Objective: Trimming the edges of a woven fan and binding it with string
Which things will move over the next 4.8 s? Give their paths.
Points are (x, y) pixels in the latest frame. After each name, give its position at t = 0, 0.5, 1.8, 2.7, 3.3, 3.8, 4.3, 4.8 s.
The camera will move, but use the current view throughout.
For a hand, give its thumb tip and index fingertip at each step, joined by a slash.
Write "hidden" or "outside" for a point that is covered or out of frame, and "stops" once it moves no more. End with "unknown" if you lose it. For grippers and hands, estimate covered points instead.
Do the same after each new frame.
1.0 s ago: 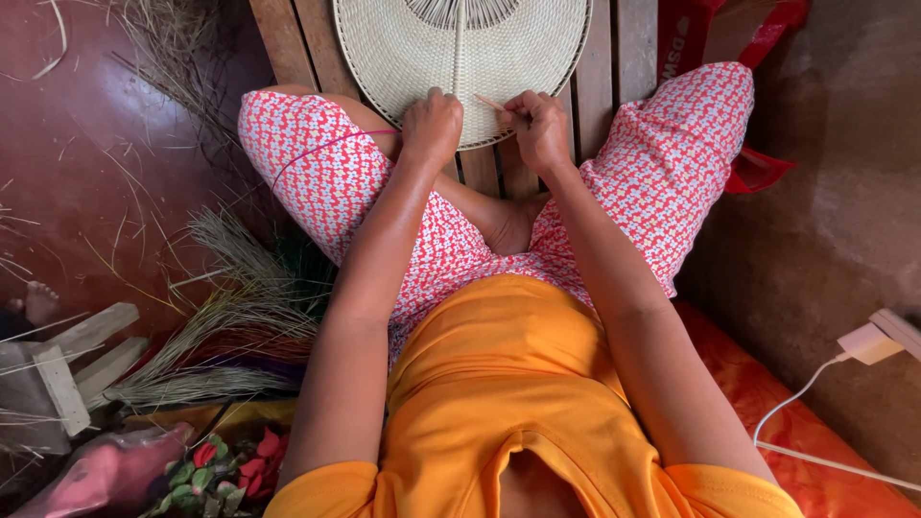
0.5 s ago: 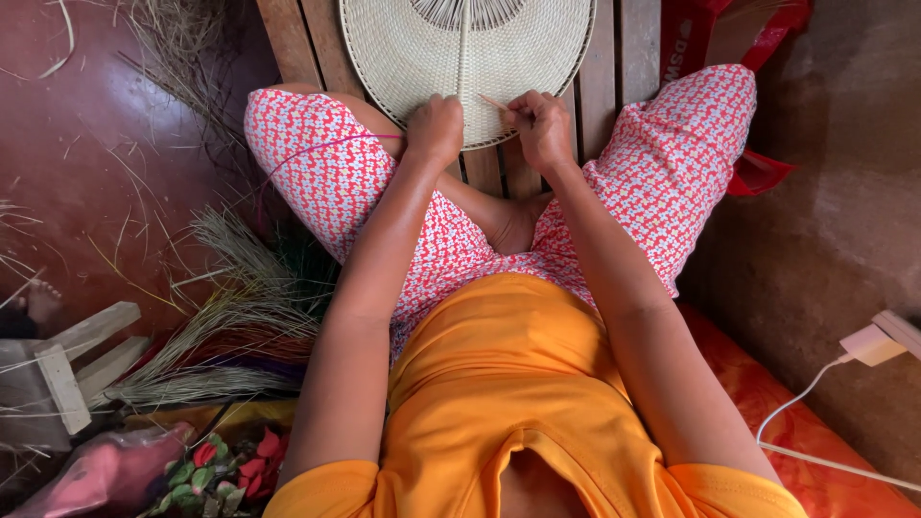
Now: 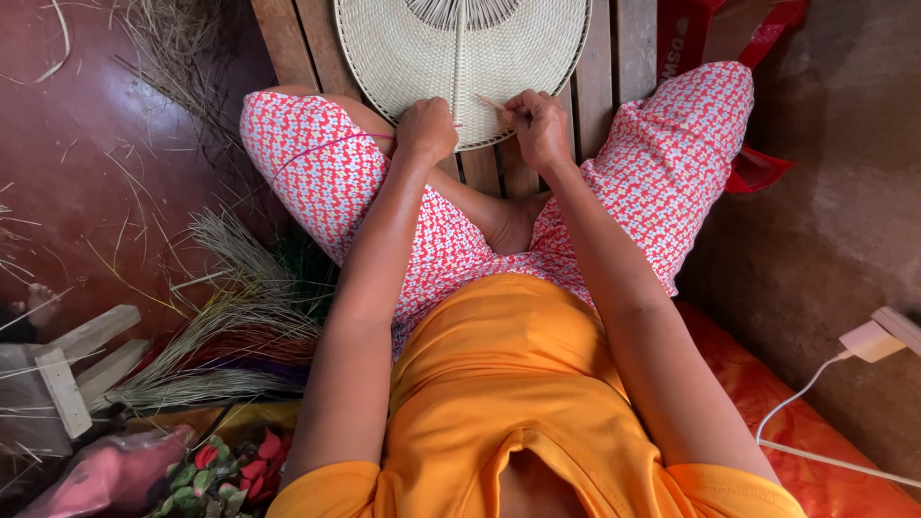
small wooden needle: (492, 104) (494, 102) (495, 128) stops

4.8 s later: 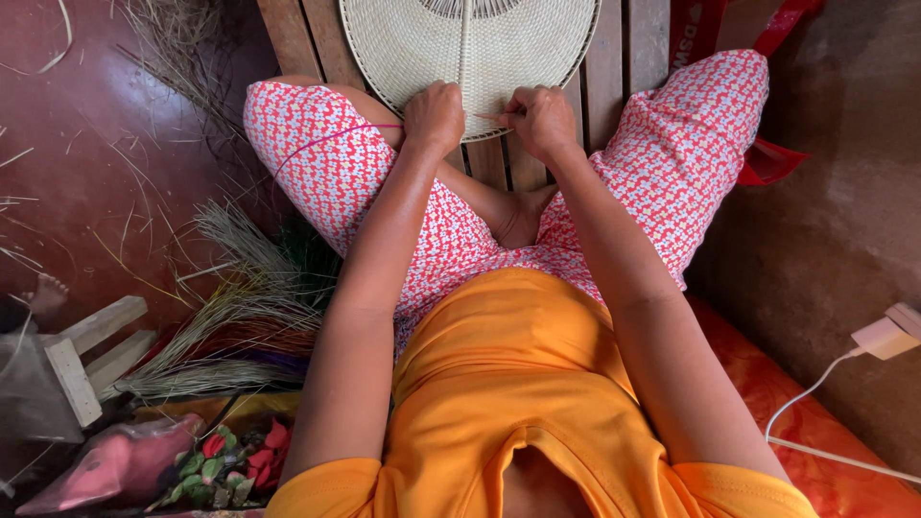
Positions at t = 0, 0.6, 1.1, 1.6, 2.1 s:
small wooden needle: (495, 118) (495, 118) (493, 117) (492, 109) (502, 90)
right hand: (505, 117)/(510, 114) (500, 118)/(510, 116) (501, 118)/(509, 115) (502, 112)/(511, 110) (507, 97)/(518, 101)

